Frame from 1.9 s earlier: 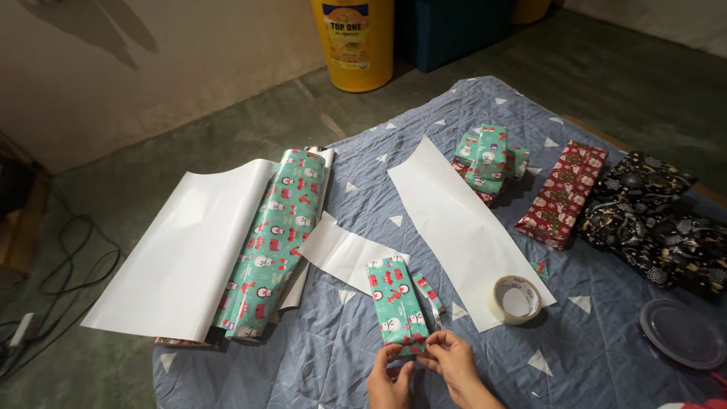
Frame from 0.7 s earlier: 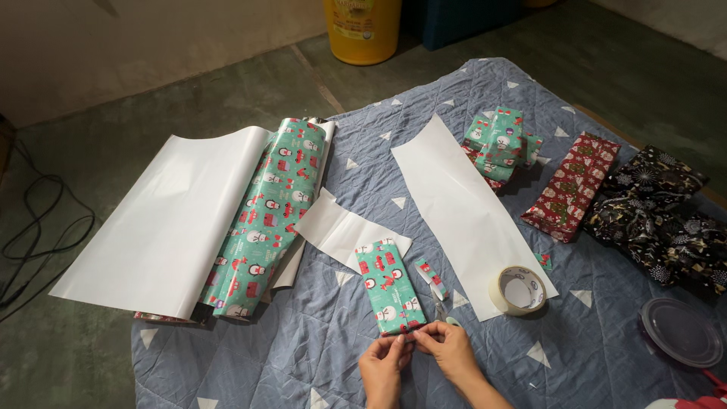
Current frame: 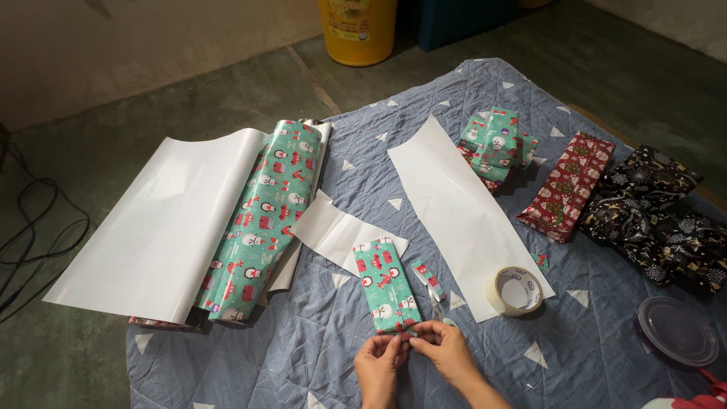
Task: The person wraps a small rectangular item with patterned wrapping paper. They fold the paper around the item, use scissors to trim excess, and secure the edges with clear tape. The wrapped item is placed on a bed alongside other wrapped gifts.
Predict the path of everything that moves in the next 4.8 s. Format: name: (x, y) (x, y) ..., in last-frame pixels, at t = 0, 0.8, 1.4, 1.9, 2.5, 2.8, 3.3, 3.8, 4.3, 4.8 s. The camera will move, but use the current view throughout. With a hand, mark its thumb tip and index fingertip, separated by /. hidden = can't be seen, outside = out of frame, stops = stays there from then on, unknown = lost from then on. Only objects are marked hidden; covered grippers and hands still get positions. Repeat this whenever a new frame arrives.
small flat gift in green Christmas paper: (386, 286) (387, 284) (390, 283) (391, 285) (386, 284) (388, 284) (390, 282) (389, 275) (395, 273) (392, 295)
left hand: (397, 337)/(396, 338) (395, 332)/(395, 335) (396, 333)/(394, 334) (395, 334)/(381, 337) (385, 333)/(374, 330) (385, 328)/(366, 320) (384, 329)/(373, 316) (388, 318)/(388, 310) (377, 311)/(363, 302) (351, 314)/(358, 306)
right hand: (414, 341)/(413, 331) (411, 329)/(411, 328) (411, 326)/(412, 328) (412, 330)/(430, 328) (411, 339)/(411, 325) (401, 334)/(395, 312) (405, 327)/(401, 317) (402, 319)/(402, 306) (396, 314)/(396, 303) (421, 297)/(438, 275)

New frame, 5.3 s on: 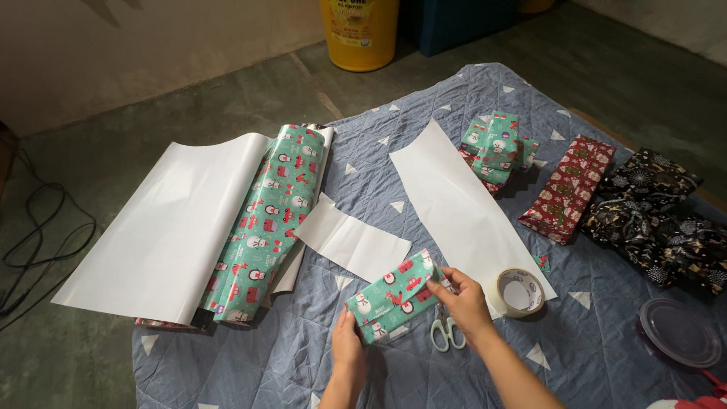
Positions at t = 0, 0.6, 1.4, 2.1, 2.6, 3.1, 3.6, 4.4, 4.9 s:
small flat gift in green Christmas paper: (396, 295) (406, 291) (411, 274) (408, 274) (408, 276) (409, 274) (414, 274) (429, 275) (430, 284)
left hand: (349, 315)/(353, 302) (353, 304)/(358, 290) (361, 283)/(345, 271) (354, 274)/(343, 259) (353, 276)/(346, 258) (365, 268)/(353, 248) (365, 269)/(352, 247) (381, 266)/(386, 239) (404, 281)/(412, 238)
right hand: (430, 284)/(430, 272) (433, 278)/(435, 277) (445, 269)/(451, 264) (444, 270)/(444, 268) (443, 270)/(443, 269) (446, 274)/(446, 273) (449, 277)/(450, 275) (463, 283)/(464, 278) (457, 290)/(451, 286)

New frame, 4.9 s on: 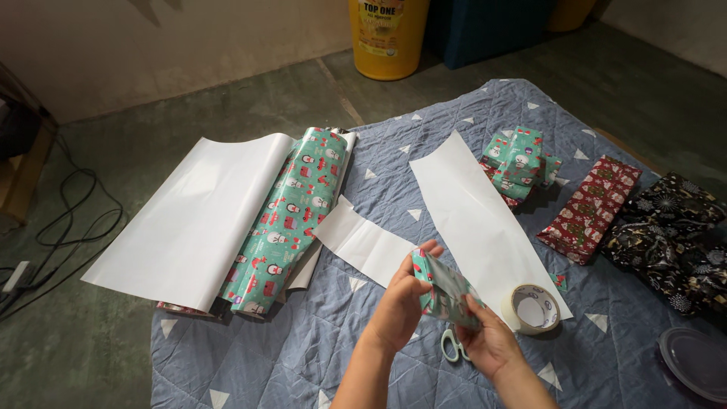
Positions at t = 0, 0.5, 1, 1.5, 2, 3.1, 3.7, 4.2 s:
small flat gift in green Christmas paper: (446, 291) (463, 295) (459, 294) (464, 262) (460, 257) (444, 266) (440, 267) (438, 266)
left hand: (423, 285)/(432, 243) (451, 305)/(460, 268) (451, 289)/(450, 263) (414, 250)/(411, 256) (404, 255)/(405, 244) (383, 258)/(390, 250) (379, 257)/(386, 245) (380, 253)/(380, 237)
right hand: (472, 300)/(467, 296) (485, 291)/(474, 289) (482, 292)/(469, 289) (499, 272)/(501, 266) (497, 268)/(502, 261) (486, 275)/(488, 271) (481, 275)/(485, 271) (478, 274)/(481, 270)

